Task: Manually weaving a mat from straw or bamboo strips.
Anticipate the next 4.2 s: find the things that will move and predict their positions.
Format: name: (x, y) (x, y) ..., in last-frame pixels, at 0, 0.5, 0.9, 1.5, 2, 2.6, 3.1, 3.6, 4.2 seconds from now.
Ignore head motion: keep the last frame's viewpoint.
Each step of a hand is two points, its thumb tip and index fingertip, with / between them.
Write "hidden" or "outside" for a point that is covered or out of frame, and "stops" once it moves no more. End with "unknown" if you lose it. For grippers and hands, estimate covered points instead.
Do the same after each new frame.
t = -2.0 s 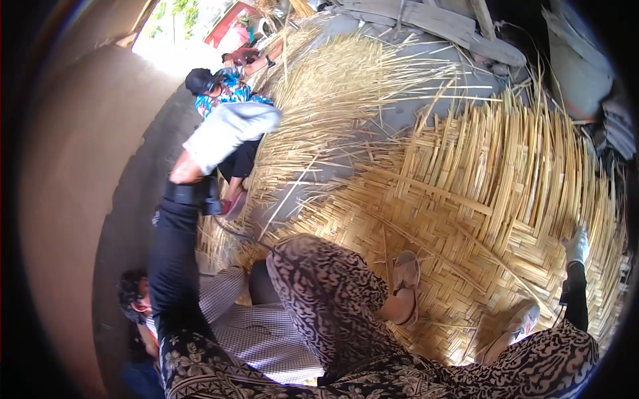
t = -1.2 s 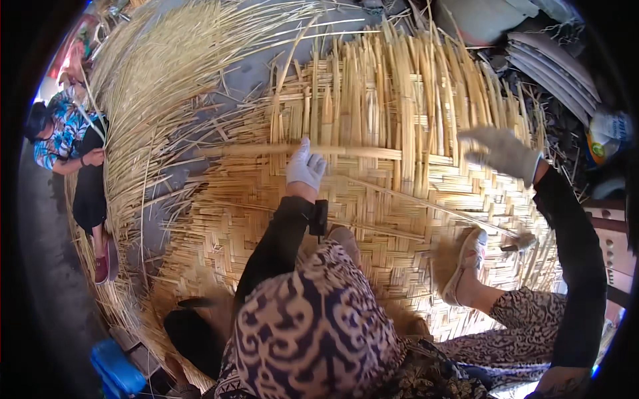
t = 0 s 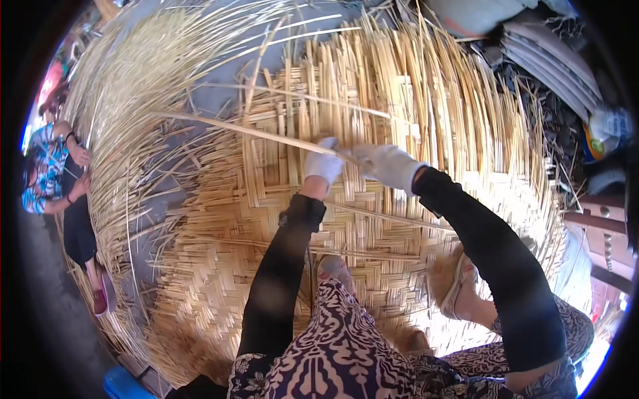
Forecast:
long flat reed strip: (305, 98) (322, 77) (313, 99) (299, 138) (287, 175) (289, 172) (287, 174) (264, 183) hidden
pale reed strip: (260, 133) (424, 87) (418, 88) (371, 89) (384, 93) (393, 90) (398, 107) hidden hidden
left hand: (342, 149)/(339, 142) (343, 134)/(337, 142) (349, 146)/(342, 135) (383, 152)/(374, 132) (337, 167)/(333, 159) (344, 163)/(338, 156) (342, 165)/(338, 159) (332, 177)/(330, 174) (242, 146)/(251, 148)
right hand: (358, 174)/(361, 161) (373, 159)/(384, 157) (384, 145)/(398, 155) (384, 159)/(374, 152) (397, 128)/(393, 125) (384, 146)/(386, 139) (423, 185)/(404, 162) (404, 193)/(392, 175) (337, 169)/(344, 169)

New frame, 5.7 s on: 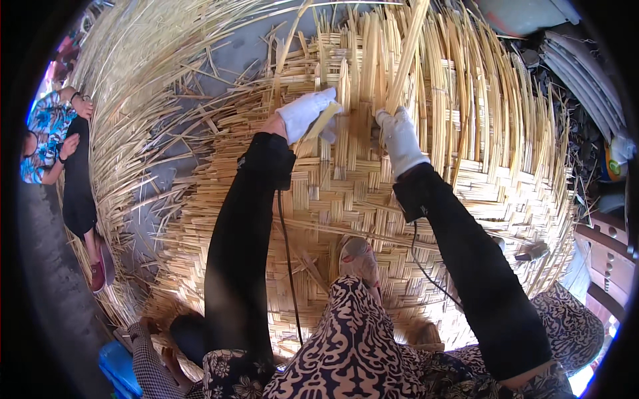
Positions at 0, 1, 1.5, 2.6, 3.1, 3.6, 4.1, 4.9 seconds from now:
long flat reed strip: (319, 124) (310, 67) (295, 103) (254, 146) (247, 135) (259, 129) (268, 149) (298, 155)
golden reed strip: (407, 55) (395, 59) (391, 54) (379, 68) (386, 66) (382, 71) (382, 76) hidden
left hand: (338, 97)/(345, 103) (299, 83)/(298, 89) (247, 98)/(258, 100) (248, 144)/(253, 137) (245, 126)/(251, 127) (265, 129)/(262, 124) (281, 145)/(270, 148) (347, 139)/(327, 127)
right hand: (379, 126)/(384, 116) (363, 126)/(352, 111) (396, 65)/(372, 66) (373, 142)/(372, 134) (379, 147)/(375, 140) (377, 145)/(376, 142) (379, 142)/(381, 139) (467, 207)/(466, 196)

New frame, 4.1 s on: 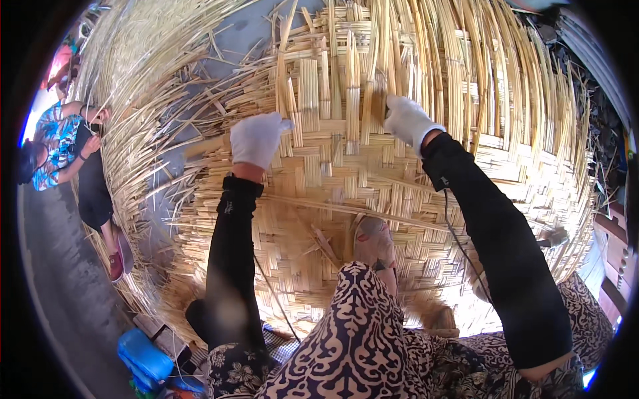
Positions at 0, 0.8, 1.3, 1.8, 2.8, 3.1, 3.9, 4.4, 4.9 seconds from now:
long flat reed strip: (270, 130) (294, 134) (285, 136) stops
metal scissors: hidden hidden hidden hidden (301, 113) (299, 118) (443, 99) (402, 61) (415, 242)
narrow yellow reed strip: (285, 42) (285, 42) (285, 42) (302, 21) (263, 19) (246, 37) outside outside (485, 30)
thin pale reed strip: hidden hidden hidden hidden hidden hidden outside outside (492, 94)
left hand: (287, 125)/(277, 128) (355, 116)/(334, 104) (348, 113)/(327, 98) (286, 81)/(282, 75) (282, 54)/(290, 49) (260, 96)/(270, 100) (345, 32)/(357, 42) (369, 61)/(382, 77) (471, 115)/(475, 122)
right hand: (389, 118)/(390, 115) (483, 186)/(482, 173) (538, 232)/(539, 228) (567, 221)/(568, 218) (330, 118)/(331, 109) (313, 119)/(311, 111) (450, 129)/(440, 105) (401, 76)/(388, 31) (428, 237)/(406, 214)

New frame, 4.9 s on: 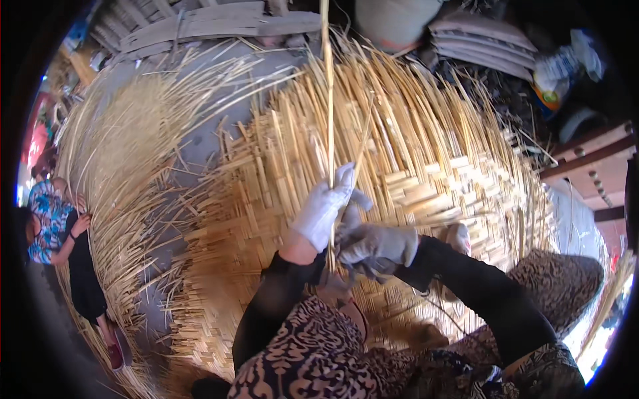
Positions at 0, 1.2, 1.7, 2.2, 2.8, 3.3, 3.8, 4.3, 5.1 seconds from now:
metal scissors: (344, 267) (306, 280) (306, 280) (306, 280) (306, 280) hidden hidden hidden hidden
narrow yellow reed strip: (329, 110) (343, 225) (330, 205) (322, 202) (293, 235) (278, 225) (313, 258) (324, 263) (402, 168)
left hand: (339, 167)/(358, 169) (366, 246)/(361, 233) (259, 273)/(260, 269) (330, 266)/(321, 245) (257, 217)/(263, 217) (302, 215)/(303, 216) (321, 244)/(326, 248) (323, 244)/(316, 242) (330, 234)/(325, 233)
right hand: (346, 257)/(333, 251) (393, 230)/(392, 226) (382, 208)/(384, 212) (379, 200)/(380, 201) (393, 233)/(390, 233) (374, 249)/(372, 241) (400, 241)/(400, 239) (393, 258)/(395, 251) (344, 217)/(342, 218)

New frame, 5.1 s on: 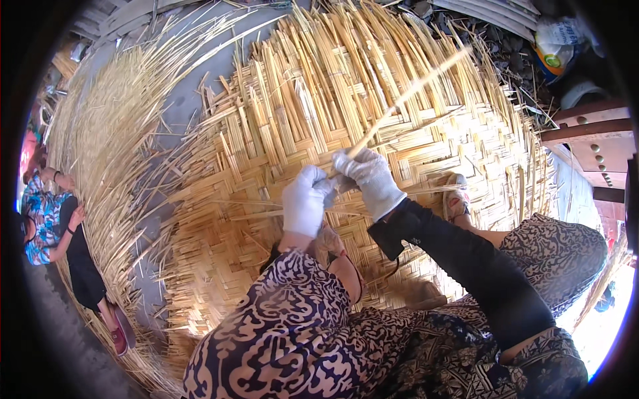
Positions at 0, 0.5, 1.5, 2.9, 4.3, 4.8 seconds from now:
narrow yellow reed strip: (399, 103) (389, 95) (386, 119) (391, 87) (289, 111) (356, 79)
left hand: (322, 178)/(316, 176) (334, 179)/(331, 175) (327, 169)/(324, 158) (354, 190)/(352, 168) (328, 155)/(318, 158) (309, 158)/(310, 153)
right hand: (336, 158)/(335, 159) (340, 154)/(343, 145) (372, 121)/(370, 121) (392, 80)/(381, 80) (330, 197)/(333, 195) (328, 136)/(328, 127)

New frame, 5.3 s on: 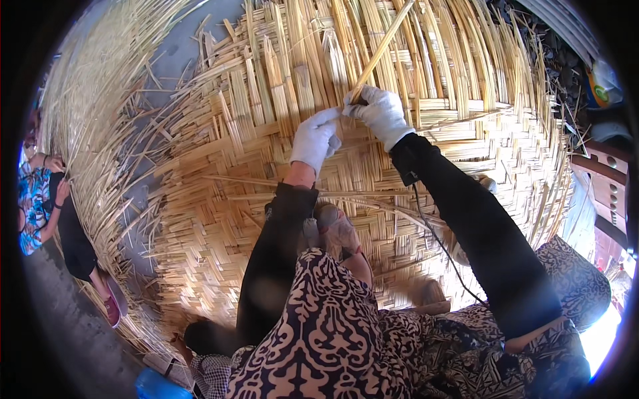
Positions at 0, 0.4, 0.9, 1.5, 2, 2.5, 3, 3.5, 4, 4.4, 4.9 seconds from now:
narrow yellow reed strip: (379, 52) (444, 48) (360, 48) (361, 43) (346, 17) (353, 11) (348, 8) hidden hidden hidden hidden
left hand: (332, 122)/(340, 112) (335, 123)/(341, 112) (336, 127)/(343, 114) (340, 124)/(346, 111) (336, 127)/(341, 114) (355, 129)/(357, 106) (355, 129)/(353, 105) (361, 132)/(356, 111) (231, 119)/(232, 95) (248, 49)/(255, 18) (296, 14)/outside
right hand: (345, 111)/(347, 102) (351, 114)/(354, 106) (352, 117)/(346, 109) (347, 114)/(358, 104) (339, 81)/(346, 75) (349, 58)/(356, 57) (346, 77)/(349, 72) unknown

